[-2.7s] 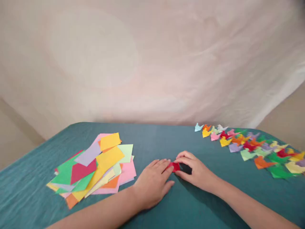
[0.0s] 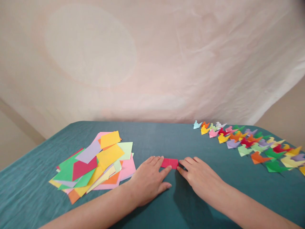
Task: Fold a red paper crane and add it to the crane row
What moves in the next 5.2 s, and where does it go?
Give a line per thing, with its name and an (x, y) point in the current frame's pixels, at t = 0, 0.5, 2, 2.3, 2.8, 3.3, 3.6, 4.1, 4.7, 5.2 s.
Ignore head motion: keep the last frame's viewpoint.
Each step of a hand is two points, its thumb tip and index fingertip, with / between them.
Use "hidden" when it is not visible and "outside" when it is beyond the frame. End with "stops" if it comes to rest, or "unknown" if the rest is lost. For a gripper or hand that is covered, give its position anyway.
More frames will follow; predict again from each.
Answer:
left hand: (172, 186)/(171, 168) (165, 177)/(163, 170) (165, 167)/(162, 163) (164, 166)/(163, 159) (165, 162)/(165, 154) (165, 160)/(164, 152) (167, 163)/(169, 155) (165, 160)/(168, 156) (167, 163)/(170, 159) (169, 166)/(172, 159)
right hand: (184, 173)/(181, 172) (183, 172)/(181, 173) (173, 167)/(170, 158) (175, 163)/(172, 159) (174, 163)/(173, 169) (172, 162)/(173, 169) (174, 159)/(173, 166) (176, 159)/(177, 158) (175, 163)/(173, 158) (177, 161)/(173, 160)

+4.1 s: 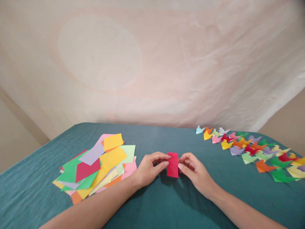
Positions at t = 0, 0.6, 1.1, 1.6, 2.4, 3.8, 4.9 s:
red origami paper: (173, 165) (174, 170) (174, 170) (175, 171) (175, 168) (172, 168) (172, 169)
left hand: (169, 164)/(172, 160) (171, 168)/(174, 164) (173, 171)/(175, 164) (173, 170)/(174, 169) (173, 170)/(174, 162) (173, 171)/(174, 164) (173, 170)/(173, 166)
right hand: (180, 164)/(181, 163) (179, 168)/(176, 163) (181, 166)/(177, 165) (180, 167)/(176, 165) (183, 167)/(177, 161) (181, 168)/(177, 166) (181, 167)/(175, 166)

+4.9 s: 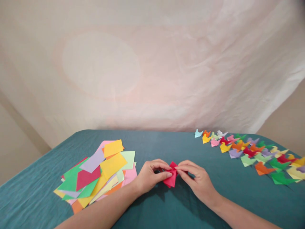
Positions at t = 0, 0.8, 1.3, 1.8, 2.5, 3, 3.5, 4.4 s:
right hand: (180, 172)/(174, 170) (180, 173)/(179, 182) (177, 181)/(175, 175) (177, 177)/(176, 180) (176, 176)/(176, 180) (179, 170)/(178, 174) (179, 173)/(175, 173) (180, 176)/(177, 173)

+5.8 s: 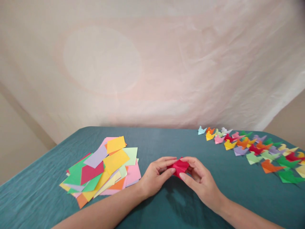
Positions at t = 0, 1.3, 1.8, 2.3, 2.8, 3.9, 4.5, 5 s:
left hand: (176, 170)/(181, 162) (176, 172)/(172, 152) (177, 173)/(173, 153) (177, 173)/(174, 153) (175, 172)/(173, 161) (176, 172)/(181, 165) (177, 175)/(185, 170) (175, 170)/(181, 170)
right hand: (183, 174)/(182, 162) (181, 173)/(178, 169) (182, 172)/(179, 169) (182, 171)/(179, 168) (181, 169)/(180, 168) (181, 171)/(177, 170) (181, 173)/(179, 171) (183, 169)/(183, 161)

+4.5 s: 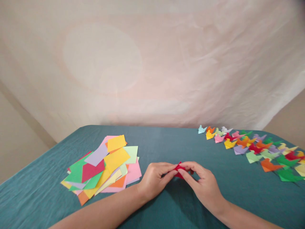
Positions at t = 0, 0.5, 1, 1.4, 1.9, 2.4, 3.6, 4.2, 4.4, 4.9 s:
red origami paper: (179, 170) (178, 168) (177, 172) (178, 174) (177, 173) (177, 173) (175, 169) stops
left hand: (177, 173)/(185, 168) (175, 168)/(181, 168) (176, 170)/(181, 173) (178, 172)/(181, 172) (178, 171)/(179, 173) (177, 170)/(177, 174) (174, 166)/(174, 171) (175, 163)/(173, 168) (174, 164)/(173, 169) (176, 168)/(175, 170)
right hand: (182, 171)/(179, 169) (183, 167)/(183, 160) (182, 168)/(180, 170) (182, 168)/(181, 173) (182, 168)/(180, 173) (182, 168)/(181, 175) (178, 169)/(180, 177) (179, 168)/(180, 177) (180, 168)/(178, 173) (179, 168)/(179, 173)

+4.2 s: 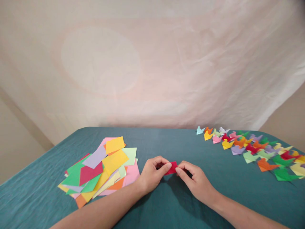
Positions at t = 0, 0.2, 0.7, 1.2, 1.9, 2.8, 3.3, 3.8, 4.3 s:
red origami paper: (172, 168) (172, 169) (173, 170) (173, 175) (174, 173) (179, 160) (178, 160) (177, 163) (176, 163)
left hand: (173, 165)/(172, 170) (173, 166)/(172, 170) (174, 169)/(174, 171) (174, 169)/(172, 175) (172, 166)/(172, 172) (176, 171)/(173, 178) unknown
right hand: (178, 169)/(178, 178) (178, 169)/(176, 174) (178, 169)/(177, 174) (177, 170)/(177, 176) (178, 168)/(178, 173) (185, 156)/(183, 162) (184, 157)/(183, 163) (182, 160)/(182, 164) (182, 160)/(181, 163)

